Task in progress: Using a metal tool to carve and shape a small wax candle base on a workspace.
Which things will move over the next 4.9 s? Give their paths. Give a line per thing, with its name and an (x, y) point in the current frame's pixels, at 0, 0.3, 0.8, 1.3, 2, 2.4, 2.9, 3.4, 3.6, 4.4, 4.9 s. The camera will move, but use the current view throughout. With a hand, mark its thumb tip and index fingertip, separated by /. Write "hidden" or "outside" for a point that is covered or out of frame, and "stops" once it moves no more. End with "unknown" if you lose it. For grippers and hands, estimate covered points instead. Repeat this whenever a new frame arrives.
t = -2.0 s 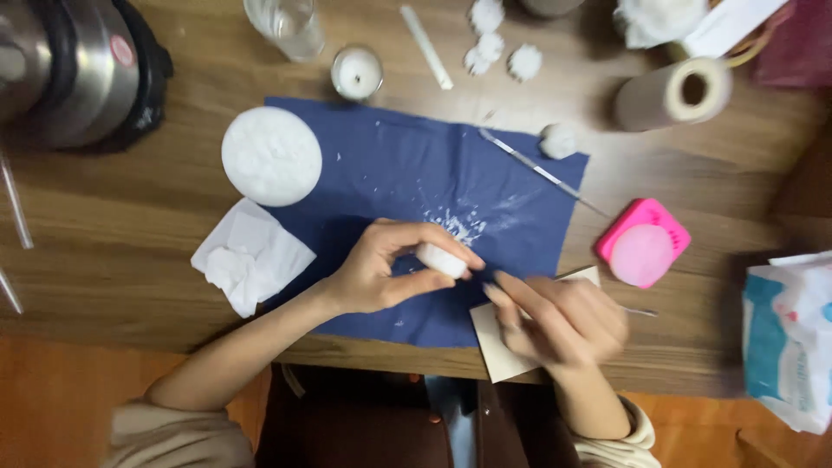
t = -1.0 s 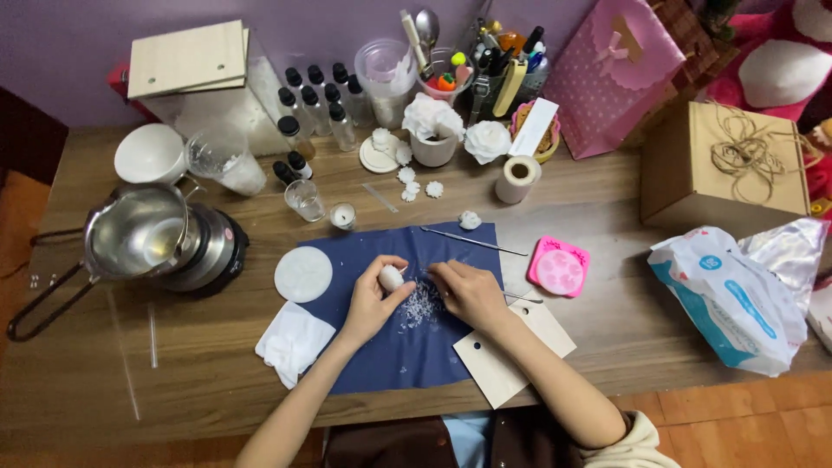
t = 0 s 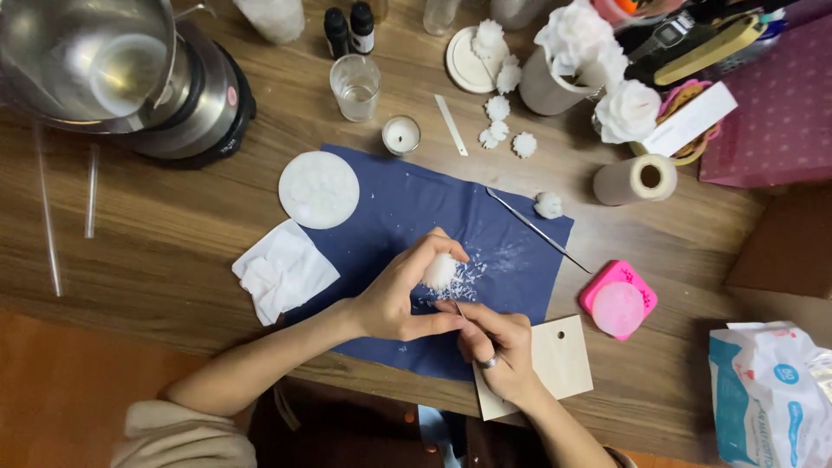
small white flower-shaped wax candle with wick: (441, 270) (435, 273) (439, 279) (439, 284) (436, 287) (439, 290) (435, 277) (440, 262) (438, 268) (451, 274) (455, 280)
thin metal carving tool: (481, 351) (474, 360) (475, 361) (473, 367) (471, 367) (471, 370) (488, 360) (486, 331) (484, 334) (490, 340) (493, 340)
left hand: (463, 322)/(465, 264) (460, 317)/(458, 268) (461, 309)/(459, 269) (458, 317)/(458, 276) (456, 314)/(450, 279) (457, 314)/(451, 280) (450, 325)/(453, 268) (448, 286)/(469, 252) (452, 298)/(474, 254) (466, 304)/(475, 267) (471, 305)/(479, 273)
right hand: (465, 319)/(442, 305) (458, 331)/(436, 315) (460, 331)/(446, 311) (457, 337)/(447, 316) (456, 338)/(446, 315) (456, 339)/(452, 315) (476, 335)/(456, 324) (472, 313)/(457, 293) (468, 319)/(459, 298) (467, 318)/(464, 297) (473, 315)/(470, 300)

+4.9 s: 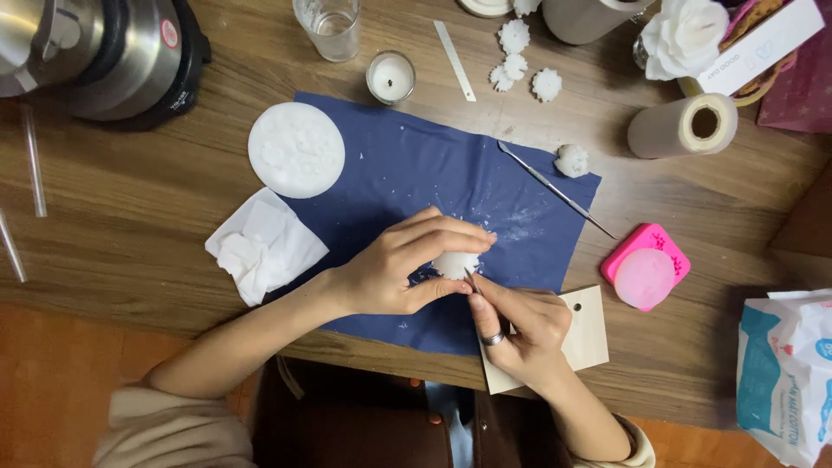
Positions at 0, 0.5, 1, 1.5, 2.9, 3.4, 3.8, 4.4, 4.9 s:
small white flower-shaped wax candle with wick: (455, 260) (430, 211) (438, 215) (461, 237) (443, 233) (450, 235) (455, 249) (456, 253) (451, 260)
thin metal carving tool: (499, 322) (505, 306) (509, 318) (520, 309) (513, 322) (495, 322) (493, 317) (491, 319) (489, 323)
left hand: (474, 288)/(482, 252) (406, 201)/(443, 188) (432, 244)/(439, 186) (471, 263)/(478, 207) (456, 240)/(475, 217) (450, 251)/(472, 197) (451, 271)/(477, 231) (467, 283)/(478, 219) (461, 284)/(474, 246)
right hand: (477, 295)/(473, 277) (484, 268)/(471, 239) (481, 266)/(460, 288) (495, 256)/(471, 243) (493, 276)/(459, 269) (469, 281)/(447, 285) (460, 286)/(451, 301) (459, 289)/(449, 302) (457, 288)/(444, 303)

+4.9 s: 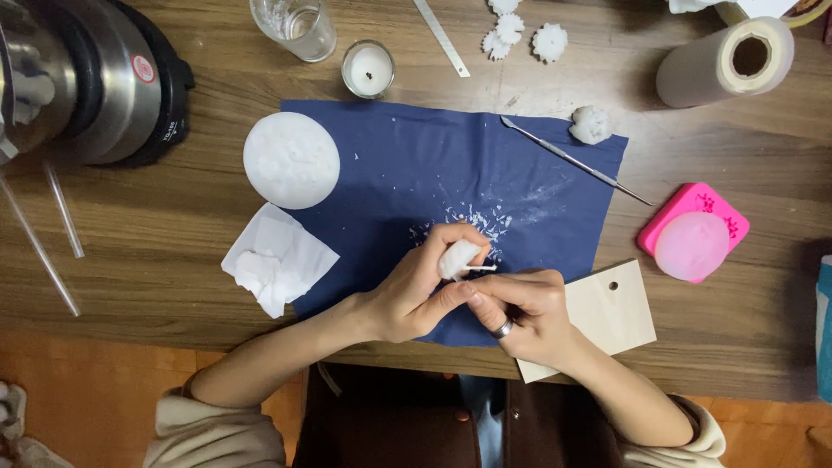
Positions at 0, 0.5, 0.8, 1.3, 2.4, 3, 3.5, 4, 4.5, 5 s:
thin metal carving tool: (507, 321) (506, 327) (507, 329) (507, 326) (527, 315) (520, 318) stops
left hand: (472, 282)/(483, 240) (480, 294)/(486, 245) (480, 294)/(491, 252) (476, 288)/(486, 256) (450, 258)/(472, 237) (465, 270)/(488, 216) (464, 265)/(490, 212) (464, 267)/(487, 216) (470, 269)/(487, 226) (475, 267)/(490, 229)
right hand: (468, 287)/(457, 303) (471, 295)/(466, 313) (475, 297)/(465, 312) (472, 293)/(465, 312) (502, 279)/(480, 306) (491, 281)/(473, 305) (486, 286)/(469, 308) (483, 289)/(468, 308) (487, 287)/(469, 304) (486, 284)/(468, 299)

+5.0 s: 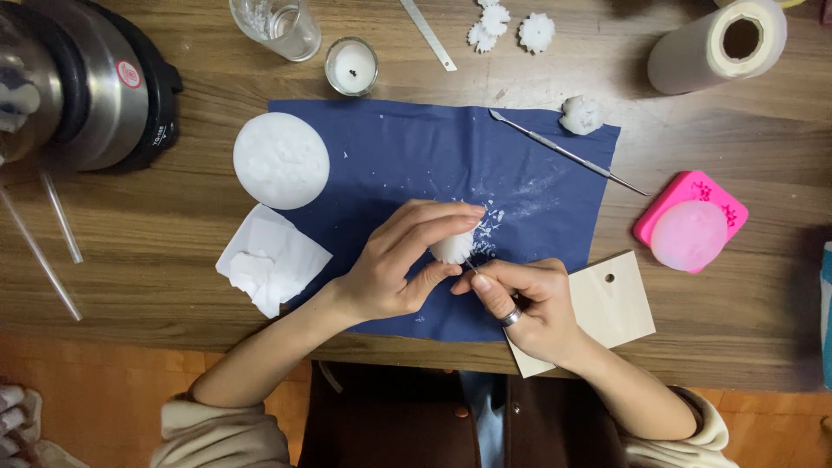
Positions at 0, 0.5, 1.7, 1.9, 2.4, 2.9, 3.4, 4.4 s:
left hand: (463, 260)/(476, 221) (473, 269)/(486, 230) (465, 268)/(464, 206) (468, 273)/(461, 208) (470, 272)/(464, 218) (471, 271)/(469, 223) (469, 264)/(462, 205) (468, 266)/(467, 212)
right hand: (476, 277)/(458, 292) (477, 278)/(461, 296) (478, 283)/(462, 301) (475, 282)/(459, 302) (472, 281)/(461, 305) (473, 279)/(462, 305) (486, 278)/(471, 305) (478, 276)/(463, 300)

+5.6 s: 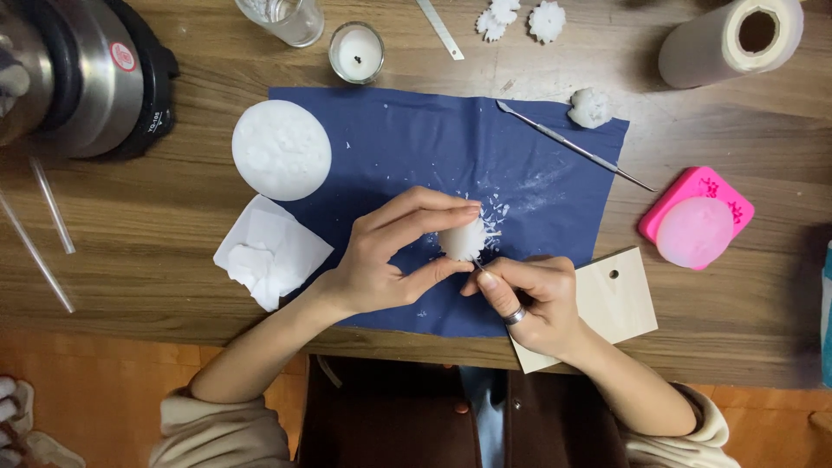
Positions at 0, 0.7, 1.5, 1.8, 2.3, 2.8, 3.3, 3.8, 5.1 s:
small white flower-shaped wax candle with wick: (463, 238) (466, 238) (453, 217) (455, 213) (457, 217) (461, 221) (460, 221) (460, 222) (457, 213)
thin metal carving tool: (516, 308) (518, 307) (518, 295) (517, 287) (522, 292) (522, 290) (520, 289) (519, 288) (530, 283)
left hand: (470, 257)/(480, 215) (475, 260)/(482, 216) (457, 240)/(469, 195) (457, 238)/(469, 193) (460, 244)/(471, 193) (464, 244)/(476, 194) (465, 245)/(476, 195) (463, 243)/(475, 197) (451, 226)/(477, 189)
right hand: (480, 271)/(466, 293) (481, 268)/(467, 291) (487, 265)/(462, 275) (488, 260)/(463, 268) (490, 261)/(465, 273) (488, 261)/(465, 272) (487, 259)/(466, 272) (486, 258)/(467, 273) (497, 250)/(478, 274)

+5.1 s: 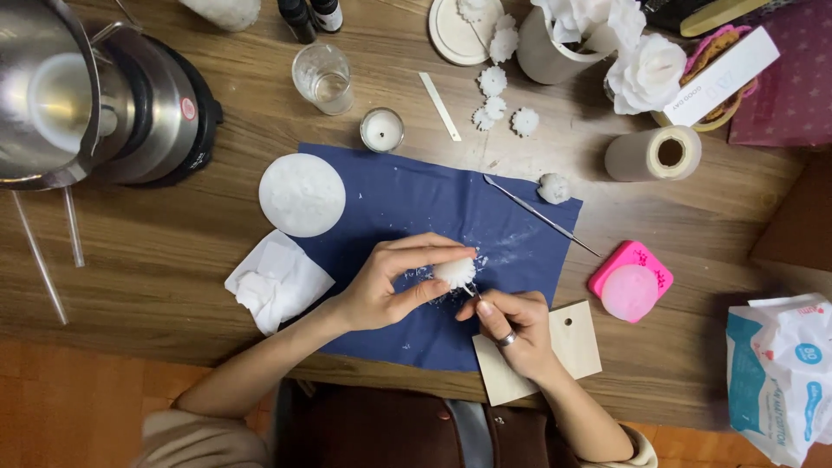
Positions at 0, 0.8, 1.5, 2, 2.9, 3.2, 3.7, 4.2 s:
small white flower-shaped wax candle with wick: (454, 270) (453, 275) (450, 266) (454, 273) (461, 287) (452, 270) stops
left hand: (449, 281)/(470, 253) (449, 286)/(470, 262) (445, 274)/(467, 249) (454, 289)/(470, 258) (464, 304)/(482, 276) (446, 283)/(463, 261) (451, 290)/(468, 262) (450, 292)/(468, 265)

